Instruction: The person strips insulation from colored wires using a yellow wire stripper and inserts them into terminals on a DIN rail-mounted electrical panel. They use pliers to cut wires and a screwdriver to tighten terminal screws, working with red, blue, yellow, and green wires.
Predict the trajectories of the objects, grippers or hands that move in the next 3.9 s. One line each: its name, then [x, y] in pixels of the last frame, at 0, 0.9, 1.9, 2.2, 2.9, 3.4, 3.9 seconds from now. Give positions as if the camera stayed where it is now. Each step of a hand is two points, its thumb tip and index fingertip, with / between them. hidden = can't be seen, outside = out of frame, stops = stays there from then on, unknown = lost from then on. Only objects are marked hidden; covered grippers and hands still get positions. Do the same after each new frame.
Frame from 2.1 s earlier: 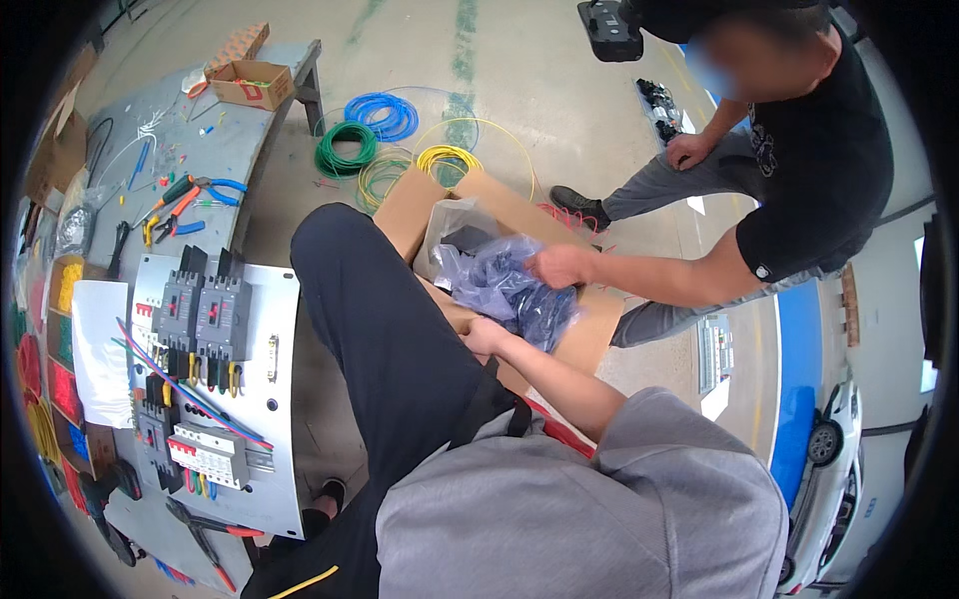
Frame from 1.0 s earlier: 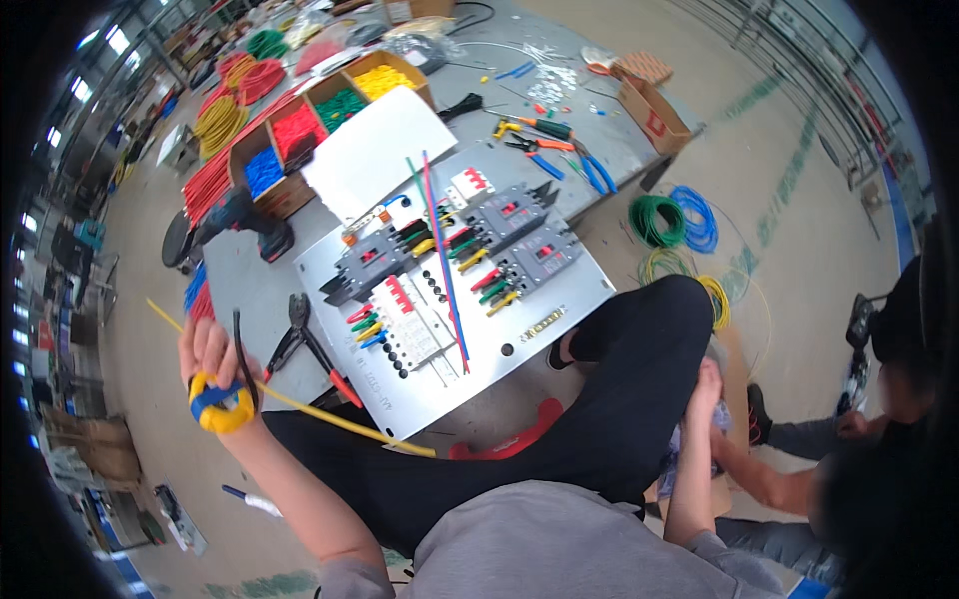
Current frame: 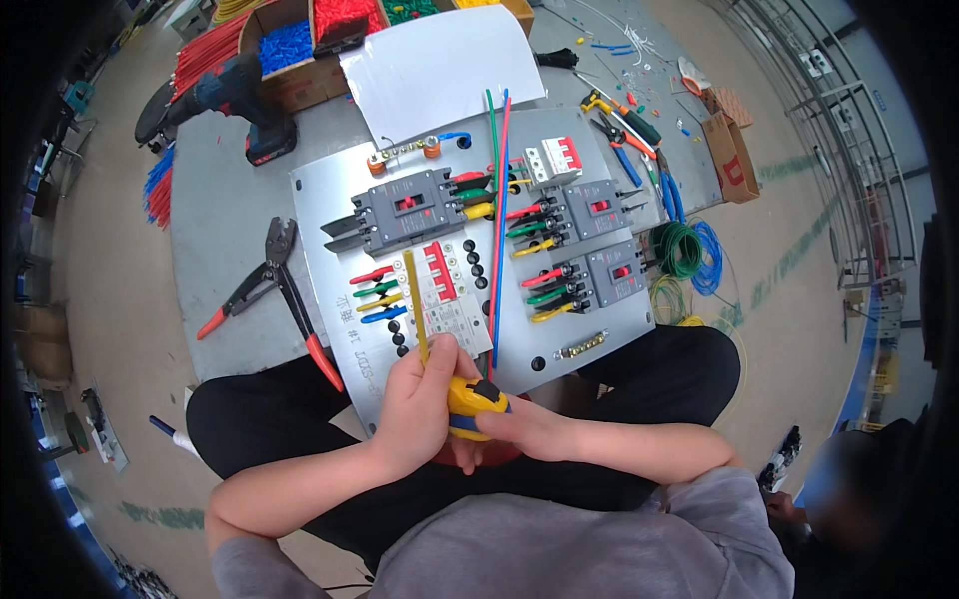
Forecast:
yellow and blue tape measure: [475, 407] [505, 446] [473, 440] [471, 442] [467, 451] [445, 439] hidden
yellow wire: [424, 356] [326, 337] [393, 338] [397, 339] [401, 356] hidden hidden
left hand: [442, 337]/[463, 376] [334, 260]/[372, 297] [380, 287]/[405, 327] [386, 289]/[411, 322] [393, 302]/[423, 326] [296, 293]/[317, 304] [361, 259]/[359, 241]
right hand: [479, 410]/[449, 435] [479, 414]/[482, 436] [455, 390]/[443, 412] [452, 393]/[441, 414] [439, 400]/[425, 408] [367, 399]/[357, 411] [374, 372]/[367, 353]

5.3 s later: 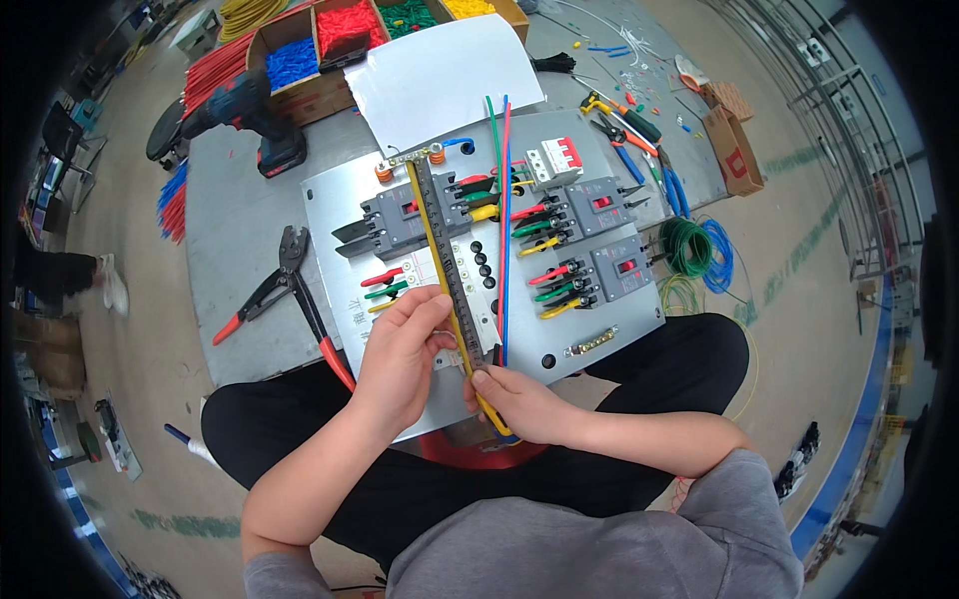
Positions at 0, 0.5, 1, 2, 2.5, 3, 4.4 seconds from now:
yellow and blue tape measure: [494, 421] [509, 403] [666, 210] [595, 152] stops
yellow wire: [448, 299] [378, 277] [424, 320] [512, 366] [520, 378] [522, 384] [530, 374]
left hand: [443, 299]/[456, 293] [363, 267]/[378, 275] [416, 311]/[411, 328] [505, 374]/[525, 384] [512, 395]/[521, 393] [510, 404]/[521, 393] [496, 392]/[487, 383]
right hand: [475, 374]/[469, 403] [500, 361]/[473, 345] [674, 164]/[648, 155] [542, 344]/[512, 355] [552, 368]/[524, 367] [568, 379]/[530, 373] [640, 258]/[621, 321]

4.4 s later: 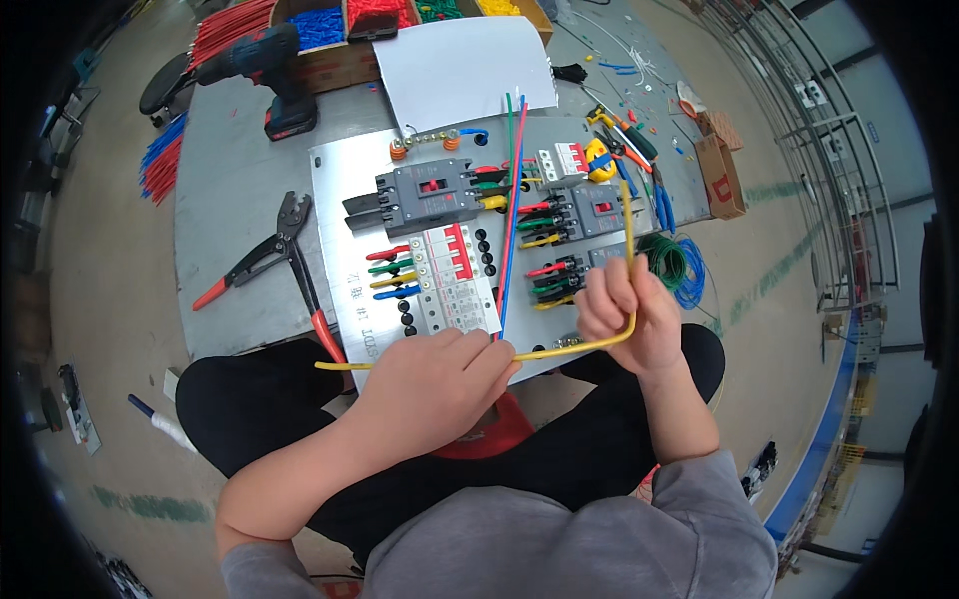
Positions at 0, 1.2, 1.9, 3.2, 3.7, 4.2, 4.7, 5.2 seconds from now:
yellow wire: [542, 355] [499, 333] [430, 357] [188, 485] [277, 373] [319, 353] [314, 376] [334, 382]
blue wire: [512, 232] [512, 232] [513, 231] [237, 479] [307, 391] [333, 362] [362, 404] [377, 414]
left hand: [506, 372]/[499, 363] [498, 344]/[513, 392] [424, 320]/[460, 332] [164, 458]/[188, 449] [254, 327]/[264, 333] [330, 347]/[345, 358] [323, 364]/[338, 379] [337, 371]/[353, 384]
right hand: [649, 257]/[628, 312] [539, 277]/[525, 280] [502, 275]/[511, 286] [438, 549]/[427, 537] [429, 437]/[431, 416] [580, 331]/[554, 305] [577, 320]/[552, 290] [583, 306]/[554, 276]

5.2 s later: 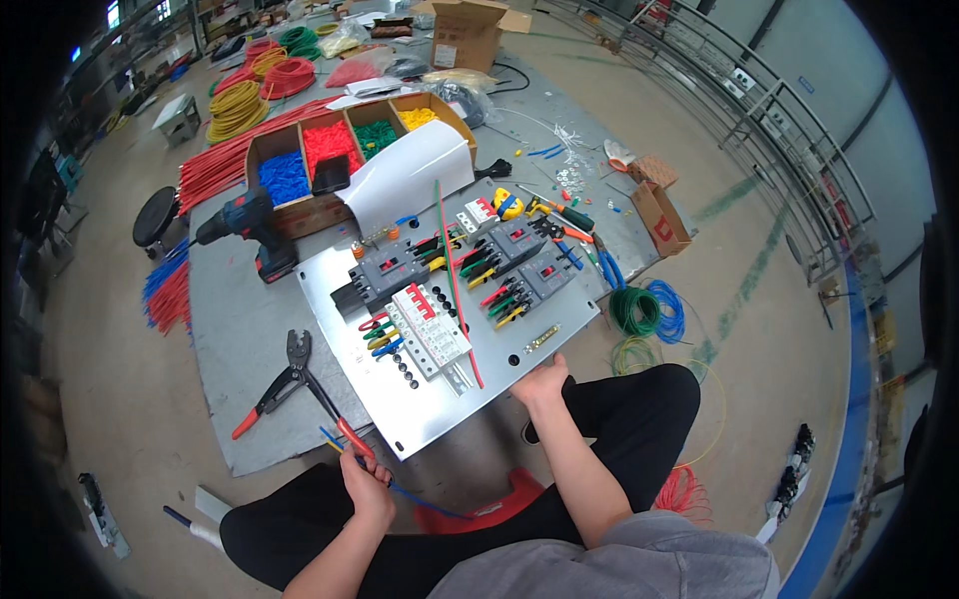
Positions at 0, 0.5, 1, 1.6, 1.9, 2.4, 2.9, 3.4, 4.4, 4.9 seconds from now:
yellow wire: [345, 454] [332, 440] [307, 423] [328, 428] [331, 432] [320, 424] [315, 409] [310, 394] [321, 385] [320, 389]
blue wire: [390, 482] [370, 483] [354, 452] [375, 462] [378, 459] [375, 453] [369, 429] stops
metal panel with circuit breakers: [447, 304] [456, 287] stops
left hand: [346, 442]/[362, 455] [334, 437]/[349, 444] [296, 405]/[315, 404] [309, 407]/[303, 408] [319, 419]/[305, 407] [338, 446]/[309, 409] [323, 426]/[314, 384] [316, 414]/[299, 372] [329, 410]/[307, 366] [331, 408]/[306, 366]
right hand: [557, 348]/[524, 332] [487, 455]/[482, 451] [361, 462]/[359, 476] [384, 473]/[383, 477] [379, 467]/[375, 473] [375, 455]/[367, 454] [362, 422]/[359, 431] [374, 434]/[369, 416] [358, 431]/[353, 412] [363, 429]/[352, 404]

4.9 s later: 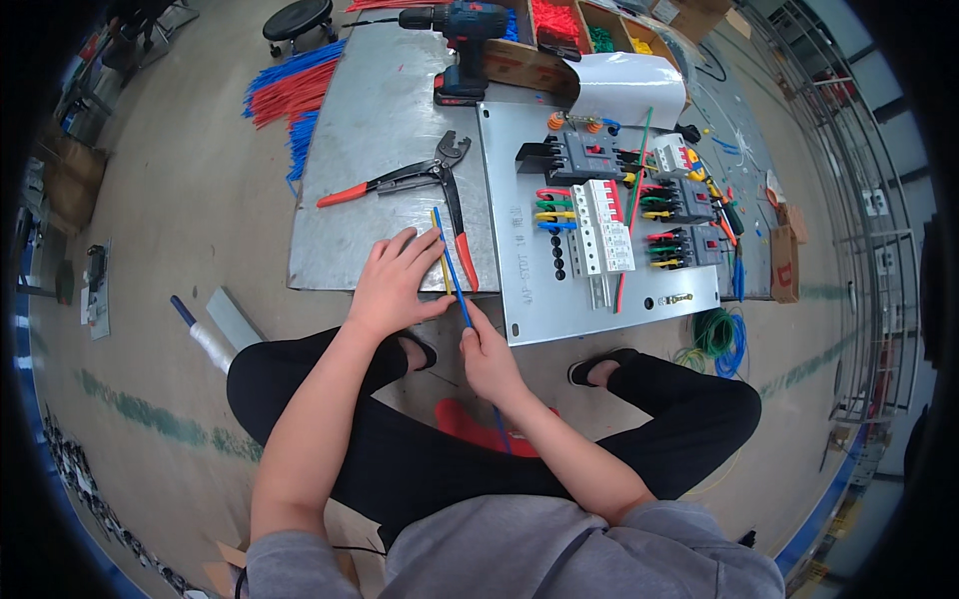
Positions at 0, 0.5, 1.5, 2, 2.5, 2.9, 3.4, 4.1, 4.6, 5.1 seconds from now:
left hand: [446, 298]/[442, 244] [446, 299]/[446, 248] [445, 291]/[453, 254] [442, 275]/[449, 253] [444, 278]/[450, 253] [446, 286]/[450, 251] [437, 284]/[445, 246] [442, 289]/[448, 245] [440, 272]/[448, 249] [445, 274]/[445, 250]
right hand: [466, 331]/[464, 299] [467, 333]/[462, 301] [466, 332]/[460, 303] [461, 330]/[456, 303] [457, 332]/[454, 300] [456, 333]/[453, 306] [451, 333]/[451, 300] [453, 333]/[450, 299] [450, 329]/[444, 304] [450, 305]/[426, 324]

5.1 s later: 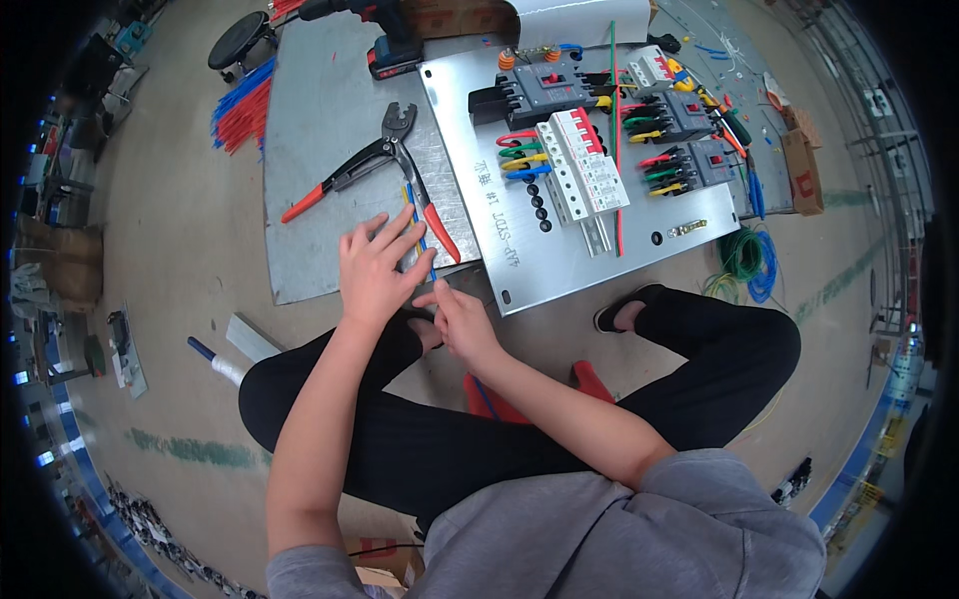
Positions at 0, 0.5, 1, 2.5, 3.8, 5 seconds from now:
yellow wire: [418, 252] [417, 256] [416, 247] [373, 282] [425, 292] [417, 249]
blue wire: [444, 302] [438, 307] [435, 287] [481, 246] [369, 203] [369, 203]
red wire: [619, 157] [619, 157] [619, 157] [619, 157] [662, 186] [472, 327]
left hand: [425, 252]/[418, 228] [422, 242]/[421, 226] [419, 239]/[421, 224] [329, 179]/[332, 221] [412, 215]/[431, 238] [410, 226]/[424, 247]
right hand: [438, 283]/[420, 307] [428, 277]/[421, 290] [423, 273]/[444, 278] [489, 262]/[494, 256] [655, 210]/[650, 223] [442, 279]/[429, 287]

